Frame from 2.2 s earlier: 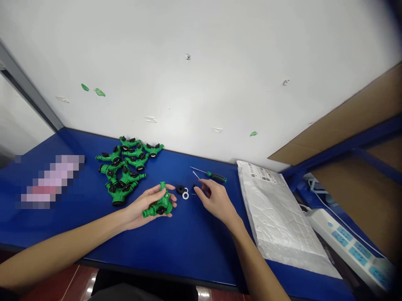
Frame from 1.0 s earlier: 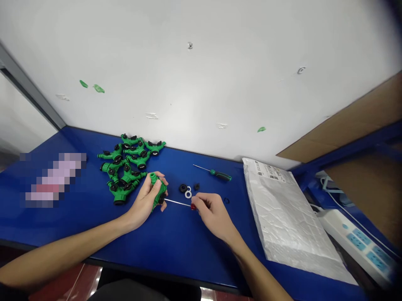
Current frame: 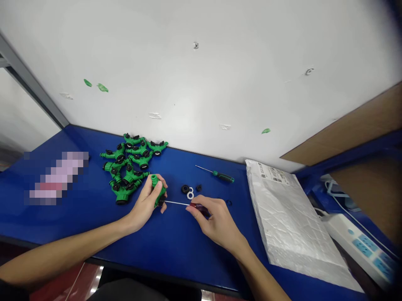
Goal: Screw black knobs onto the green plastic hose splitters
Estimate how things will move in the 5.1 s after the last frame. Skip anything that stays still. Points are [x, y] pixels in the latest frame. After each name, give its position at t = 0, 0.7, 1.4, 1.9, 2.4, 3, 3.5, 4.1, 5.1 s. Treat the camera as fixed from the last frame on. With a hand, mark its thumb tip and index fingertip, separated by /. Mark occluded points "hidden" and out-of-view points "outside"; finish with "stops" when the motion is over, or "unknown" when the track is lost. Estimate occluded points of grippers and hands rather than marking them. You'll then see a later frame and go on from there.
green Y-shaped hose splitter: [158, 191] [156, 190] [157, 191] [157, 190] [157, 189] [156, 188] [166, 192] [168, 198] [174, 205]
red-handled screwdriver: [192, 205] [190, 203] [192, 206] [191, 200] [191, 204] [191, 207] [186, 202] [183, 207] [194, 205]
left hand: [163, 179]/[163, 183] [162, 176]/[161, 181] [162, 177]/[161, 181] [162, 177]/[161, 181] [170, 190]/[161, 182] [168, 189]/[161, 183] [177, 193]/[171, 188] [178, 196]/[175, 193] [183, 204]/[180, 199]
right hand: [186, 205]/[189, 212] [188, 204]/[187, 206] [191, 200]/[196, 215] [192, 201]/[194, 201] [192, 201]/[191, 198] [192, 204]/[193, 210] [172, 202]/[172, 212] [177, 211]/[177, 219] [187, 208]/[186, 212]

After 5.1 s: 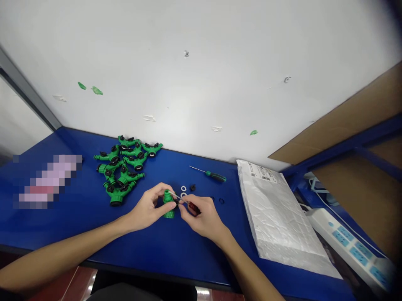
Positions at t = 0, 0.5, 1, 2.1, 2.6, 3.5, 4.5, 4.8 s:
red-handled screwdriver: [187, 203] [187, 203] [186, 202] [188, 205] [187, 207] [208, 223] [184, 202] [193, 198]
small black knob: hidden hidden hidden hidden hidden hidden [174, 200] [186, 197]
left hand: [177, 203]/[174, 198] [175, 203]/[174, 198] [175, 202]/[174, 197] [176, 203]/[173, 199] [176, 202]/[173, 198] [171, 197]/[167, 194] [172, 201]/[173, 191] [171, 196]/[171, 190]
right hand: [181, 206]/[180, 211] [178, 206]/[178, 204] [179, 204]/[180, 209] [182, 207]/[180, 209] [182, 207]/[177, 208] [200, 230]/[203, 231] [171, 204]/[170, 202] [185, 198]/[183, 198]

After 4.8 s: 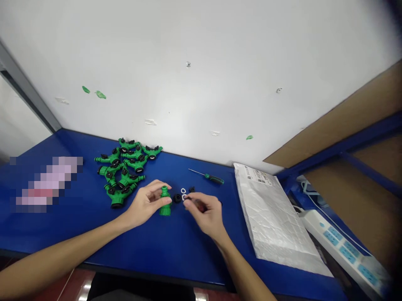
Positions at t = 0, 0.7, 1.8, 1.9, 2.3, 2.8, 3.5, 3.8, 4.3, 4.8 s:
green Y-shaped hose splitter: [165, 201] [166, 197] [183, 195] [186, 192] [193, 188] [191, 190] [200, 185] [184, 195] [169, 201] [164, 194]
red-handled screwdriver: [193, 201] [204, 191] [204, 195] [208, 193] [214, 191] [212, 191] [222, 187] [206, 193] [193, 197] [189, 202]
small black knob: [187, 199] [197, 193] hidden hidden hidden hidden hidden hidden hidden hidden
left hand: [173, 198]/[172, 192] [170, 196]/[169, 190] [166, 221]/[165, 213] [162, 230]/[161, 220] unknown
right hand: [186, 200]/[184, 200] [200, 195]/[198, 195] [187, 196]/[202, 201] [191, 194]/[206, 200] [198, 190]/[212, 198] [196, 191]/[210, 199] [204, 186]/[217, 197] [189, 196]/[204, 202] [184, 200]/[198, 207] [183, 211]/[196, 212]

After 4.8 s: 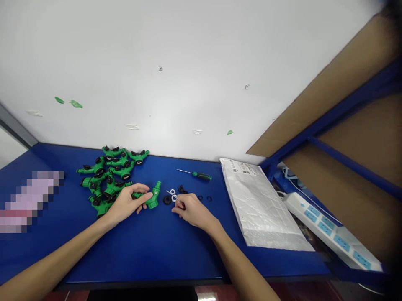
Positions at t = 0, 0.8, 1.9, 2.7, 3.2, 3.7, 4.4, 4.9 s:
green Y-shaped hose splitter: [151, 197] [211, 181] [207, 180] [206, 179] [203, 177] stops
green Y-shaped hose splitter: [104, 205] [104, 205] [104, 205] [107, 207] [118, 195] [135, 184] [144, 188] [143, 197]
red-handled screwdriver: [178, 201] [226, 177] [225, 180] [216, 186] [198, 182] [176, 189] [180, 184] [180, 193]
left hand: [154, 193]/[150, 192] [156, 190]/[154, 186] [158, 194]/[156, 194] [113, 210]/[111, 202] [125, 184]/[123, 193] [142, 175]/[141, 177] [145, 180]/[149, 181] [149, 189]/[155, 187]
right hand: [173, 211]/[185, 209] [212, 178]/[230, 180] [210, 179]/[226, 186] [204, 185]/[218, 195] [194, 182]/[196, 192] [176, 192]/[176, 194] [179, 186]/[179, 187] [179, 191]/[178, 194]

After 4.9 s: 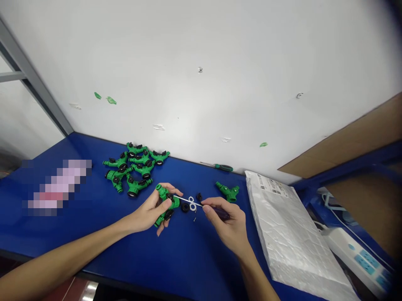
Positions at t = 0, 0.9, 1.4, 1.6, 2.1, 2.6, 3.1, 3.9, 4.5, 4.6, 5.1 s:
left hand: [172, 196]/[176, 193] [172, 195]/[172, 196] [173, 195]/[172, 197] [173, 198]/[173, 198] [174, 200]/[173, 200] [174, 195]/[171, 200] [173, 194]/[171, 199] [172, 194]/[170, 199] [173, 196]/[171, 201] [173, 196]/[171, 202] [172, 194]/[169, 198]
right hand: [204, 204]/[201, 207] [202, 205]/[200, 215] [201, 205]/[211, 227] [200, 205]/[209, 227] [201, 205]/[210, 228] [199, 200]/[201, 206] [204, 202]/[207, 212] [200, 203]/[205, 214] [204, 202]/[209, 215] [204, 205]/[208, 204] [202, 206]/[200, 211]

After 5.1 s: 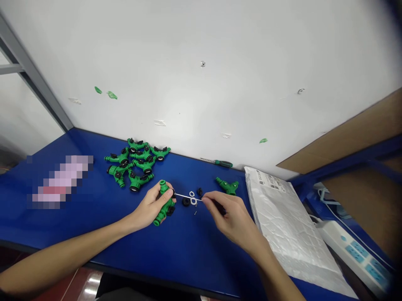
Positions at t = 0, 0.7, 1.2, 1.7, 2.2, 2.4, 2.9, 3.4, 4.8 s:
green Y-shaped hose splitter: [165, 202] [165, 204] [166, 205] [165, 205] [163, 200] [166, 206] [170, 212] [170, 213] [170, 217]
red-handled screwdriver: [203, 200] [202, 199] [206, 200] [204, 200] [206, 194] [207, 190] [192, 206] [195, 206] [186, 220]
left hand: [175, 188]/[171, 192] [174, 190]/[173, 193] [175, 193]/[174, 196] [174, 194]/[173, 195] [173, 188]/[170, 190] [175, 193]/[174, 196] [181, 202]/[179, 205] [180, 201]/[180, 203] [183, 203]/[180, 211]
right hand: [204, 199]/[202, 204] [204, 197]/[204, 200] [209, 198]/[207, 197] [211, 196]/[206, 197] [211, 192]/[206, 201] [203, 193]/[202, 202] [182, 205]/[180, 212] [183, 203]/[183, 213] [188, 214]/[182, 217]

